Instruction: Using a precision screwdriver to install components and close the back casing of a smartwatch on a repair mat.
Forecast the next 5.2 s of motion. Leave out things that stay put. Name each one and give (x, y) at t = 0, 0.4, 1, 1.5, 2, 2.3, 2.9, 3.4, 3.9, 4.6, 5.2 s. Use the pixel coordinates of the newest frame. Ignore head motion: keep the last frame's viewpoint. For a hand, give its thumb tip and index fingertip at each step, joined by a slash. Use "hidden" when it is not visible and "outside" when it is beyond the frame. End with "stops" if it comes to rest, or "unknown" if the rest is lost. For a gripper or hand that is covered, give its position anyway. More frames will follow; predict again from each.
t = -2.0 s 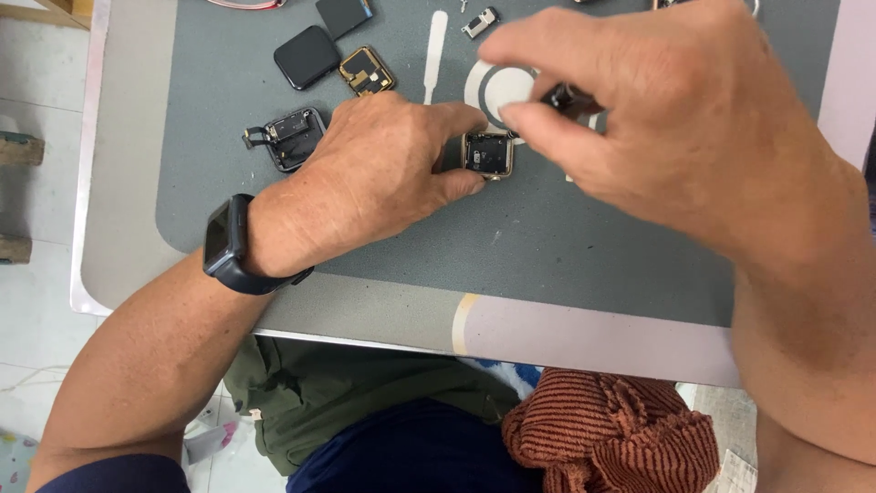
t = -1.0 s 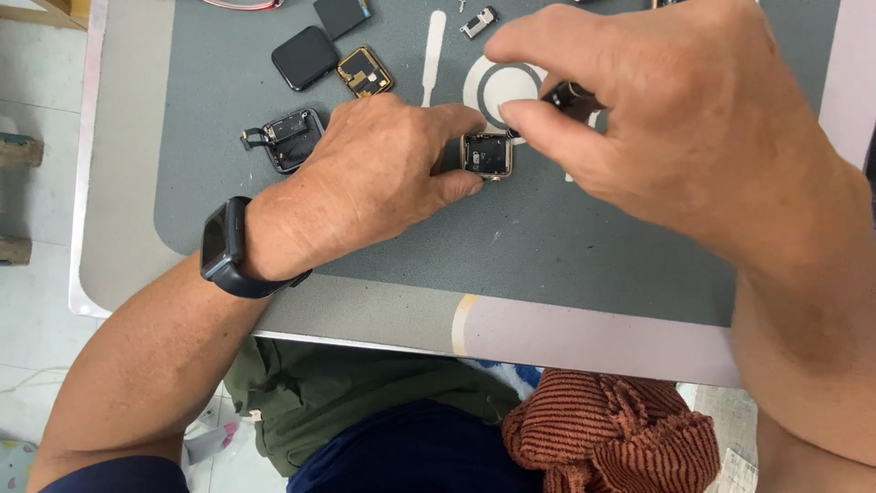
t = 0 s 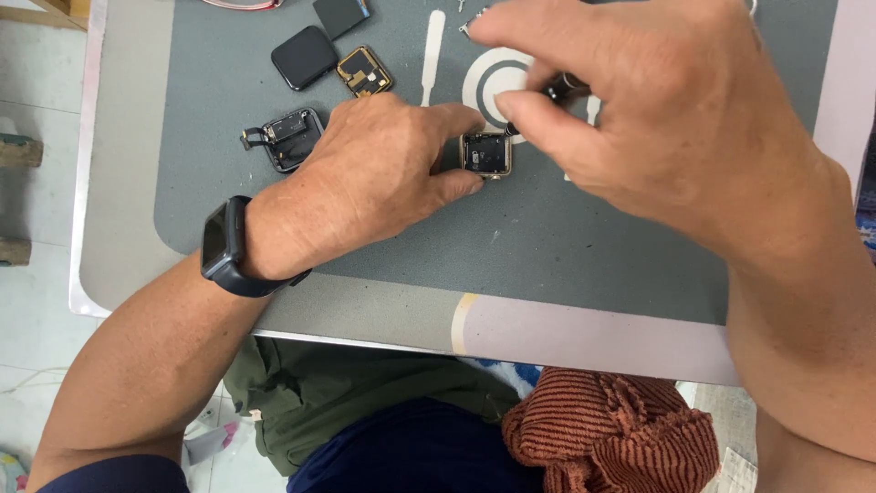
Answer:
black precision screwdriver: (558, 89) (542, 101) (555, 92) (539, 106) (547, 95) (559, 86) (557, 93) (540, 108) (555, 98) (552, 93) (552, 89)
right hand: (524, 61)/(493, 41) (534, 92)/(462, 40) (523, 60)/(493, 38) (525, 80)/(460, 55) (533, 76)/(477, 42) (530, 56)/(498, 40) (521, 70)/(495, 43) (538, 110)/(458, 51) (526, 79)/(494, 59) (518, 58)/(484, 41) (537, 53)/(483, 23)

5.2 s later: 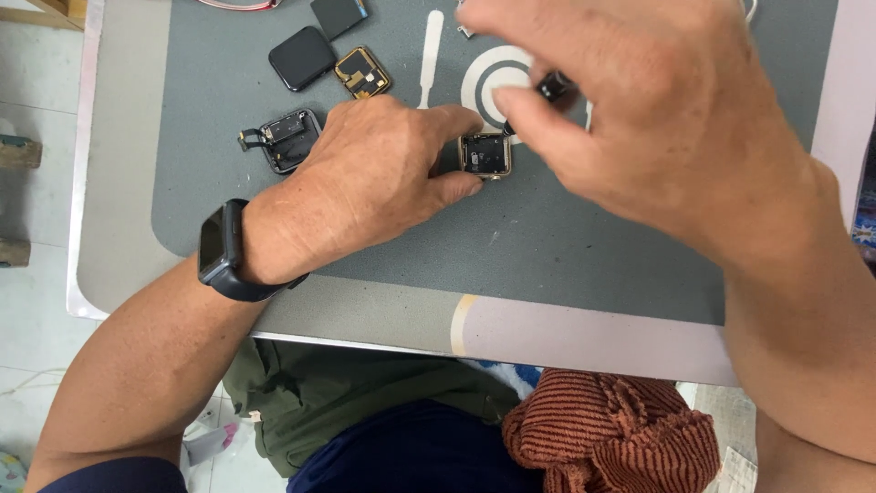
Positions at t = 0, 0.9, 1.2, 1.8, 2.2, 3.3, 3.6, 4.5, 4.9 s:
black precision screwdriver: (552, 88) (549, 92) (551, 89) (555, 84) (565, 85) outside outside outside outside
left hand: (471, 183)/(470, 129) (470, 182)/(471, 129) (471, 185)/(467, 134) (475, 184)/(476, 122) (482, 182)/(464, 148) (484, 185)/(472, 142) (485, 186)/(471, 142) (494, 187)/(474, 130) (492, 183)/(473, 134)
right hand: (537, 52)/(483, 21) (539, 74)/(471, 25) (544, 71)/(467, 7) (526, 68)/(476, 13) (533, 92)/(494, 2) outside outside outside outside

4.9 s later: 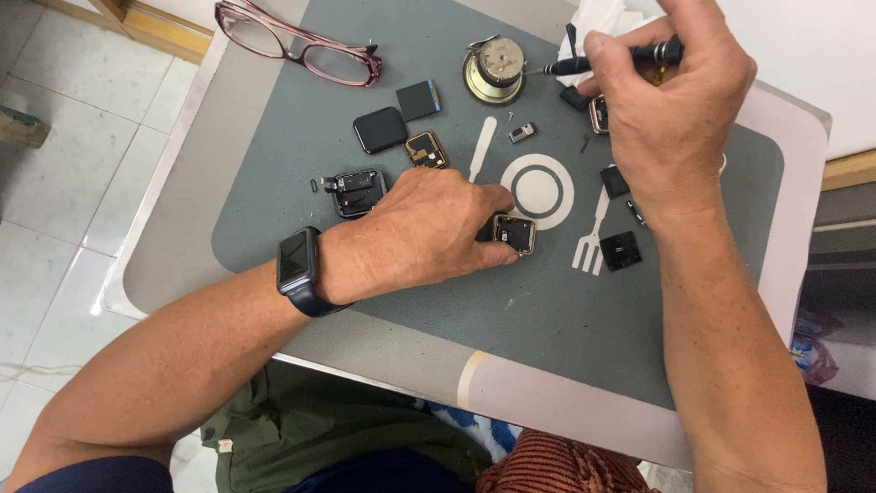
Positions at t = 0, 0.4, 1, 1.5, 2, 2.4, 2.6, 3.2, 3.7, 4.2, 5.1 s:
black precision screwdriver: (609, 60) (619, 71) (627, 187) (628, 187) (645, 186) (644, 192) (646, 195) (642, 213) (654, 211) (651, 212) (631, 223)
left hand: (512, 254)/(500, 211) (516, 249)/(509, 197) (528, 217)/(540, 165) (535, 212)/(544, 195) (536, 208)/(533, 200) (535, 205)/(525, 204) (532, 205)/(528, 201) (530, 199)/(520, 201) (533, 197)/(533, 193) (532, 198)/(532, 194) (526, 195)/(517, 203)
right hand: (603, 38)/outside (611, 42)/outside (635, 153)/(662, 109) (632, 152)/(646, 116) (653, 147)/(687, 107) (650, 157)/(691, 111) (647, 158)/(696, 112) (640, 179)/(703, 138) (664, 177)/(732, 139) (656, 179)/(724, 138) (634, 192)/(694, 162)

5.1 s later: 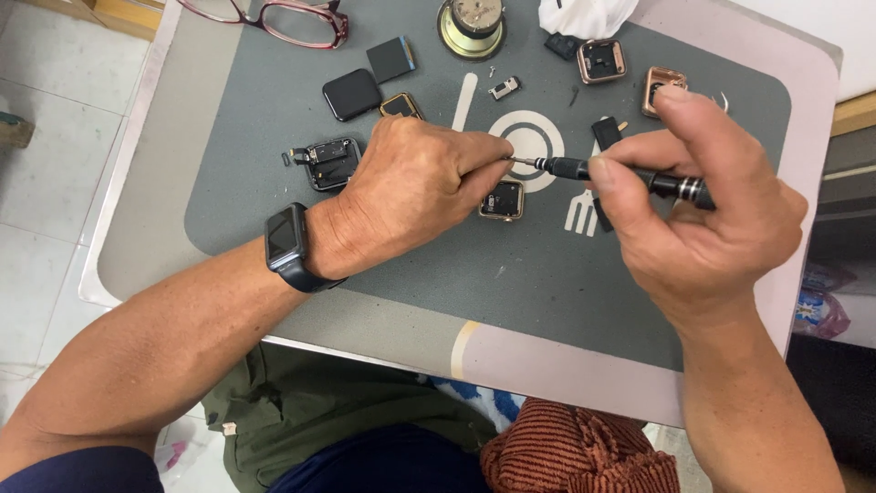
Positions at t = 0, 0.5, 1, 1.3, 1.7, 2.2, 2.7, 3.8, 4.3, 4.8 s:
black precision screwdriver: (610, 175) (644, 152) (644, 153) (642, 148) (649, 146) (661, 142) (663, 141) (635, 123) (624, 129) (633, 129)
left hand: (501, 156)/(492, 165) (510, 155)/(511, 132) (513, 156)/(515, 133) (513, 159)/(517, 133) (517, 159)/(520, 121) (528, 152)/(530, 125) (517, 128)/(530, 137) (529, 155)/(537, 141) (529, 155)/(532, 118) (525, 144)/(529, 144)
right hand: (613, 142)/(673, 100) (656, 118)/(732, 55) (644, 117)/(723, 56) (629, 122)/(719, 46) (645, 118)/(734, 38) (666, 111)/(753, 37) (666, 110)/(762, 37) (658, 89)/(681, 50) (646, 93)/(665, 60) (656, 95)/(682, 55)

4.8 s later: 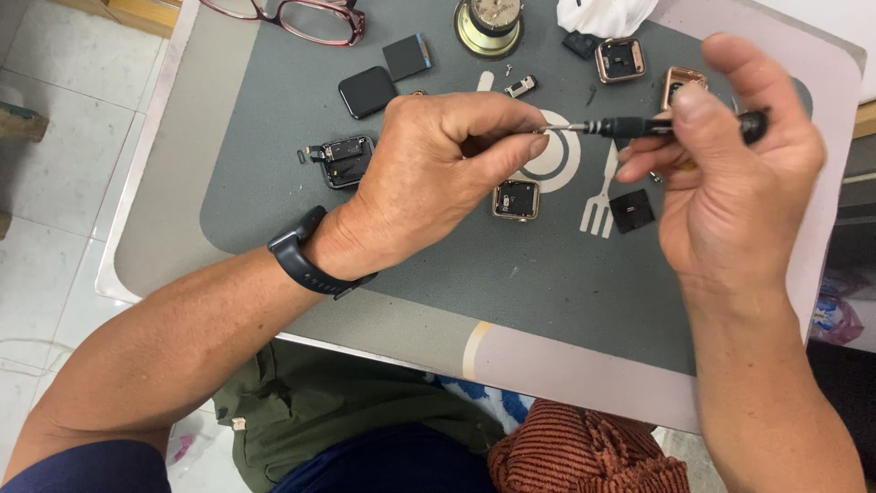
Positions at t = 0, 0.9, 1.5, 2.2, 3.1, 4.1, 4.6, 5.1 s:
black precision screwdriver: (653, 127) (665, 153) (639, 169) (635, 162) (614, 219) (606, 214) (606, 213) (577, 189)
left hand: (543, 142)/(547, 141) (532, 140)/(538, 138) (513, 140)/(517, 148) (503, 222)/(502, 144) (492, 217)/(488, 185) (496, 212)/(485, 184) (497, 215)/(486, 184) (494, 208)/(481, 188)
right hand: (678, 93)/(706, 52) (679, 119)/(756, 58) (643, 146)/(709, 88) (625, 141)/(689, 71) (608, 224)/(639, 154) (610, 210)/(615, 157) (609, 209)/(612, 156) (596, 199)/(557, 135)

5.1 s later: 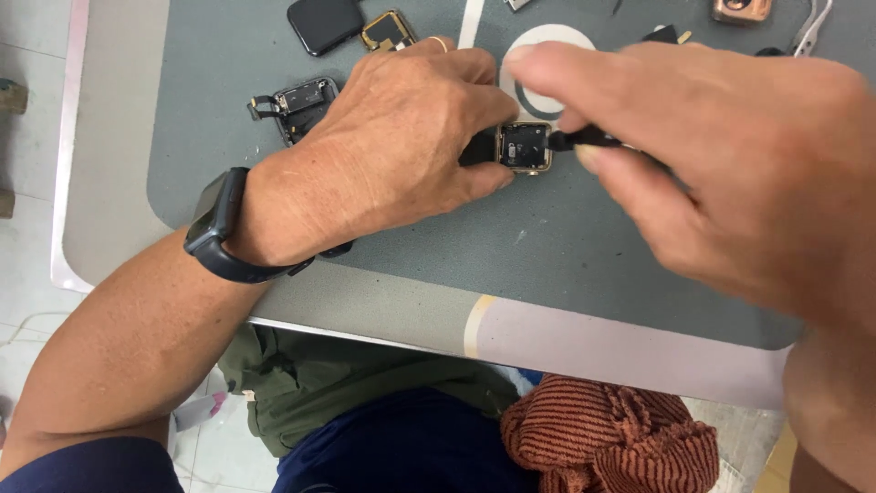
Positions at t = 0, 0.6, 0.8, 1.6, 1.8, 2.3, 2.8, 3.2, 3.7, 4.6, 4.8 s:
black precision screwdriver: (606, 137) (673, 135) (683, 125) (685, 123) (692, 123) (695, 138) (684, 146) (684, 152) (673, 158) (719, 129) (682, 119)
left hand: (501, 164)/(484, 141) (507, 173)/(498, 125) (507, 175)/(508, 119) (555, 130)/(557, 130) (544, 117)/(548, 127) (539, 115)/(541, 113) (537, 117)/(536, 118) (533, 106)/(523, 123) (528, 111)/(521, 124) (514, 183)/(525, 102) (516, 169)/(520, 121)
right hand: (631, 148)/(580, 63) (660, 146)/(698, 50) (664, 130)/(743, 41) (682, 125)/(780, 37) (683, 126)/(797, 30) (694, 137)/(814, 32) (681, 146)/(792, 59) (688, 149)/(800, 68) (668, 146)/(756, 93) (682, 133)/outside (672, 119)/outside

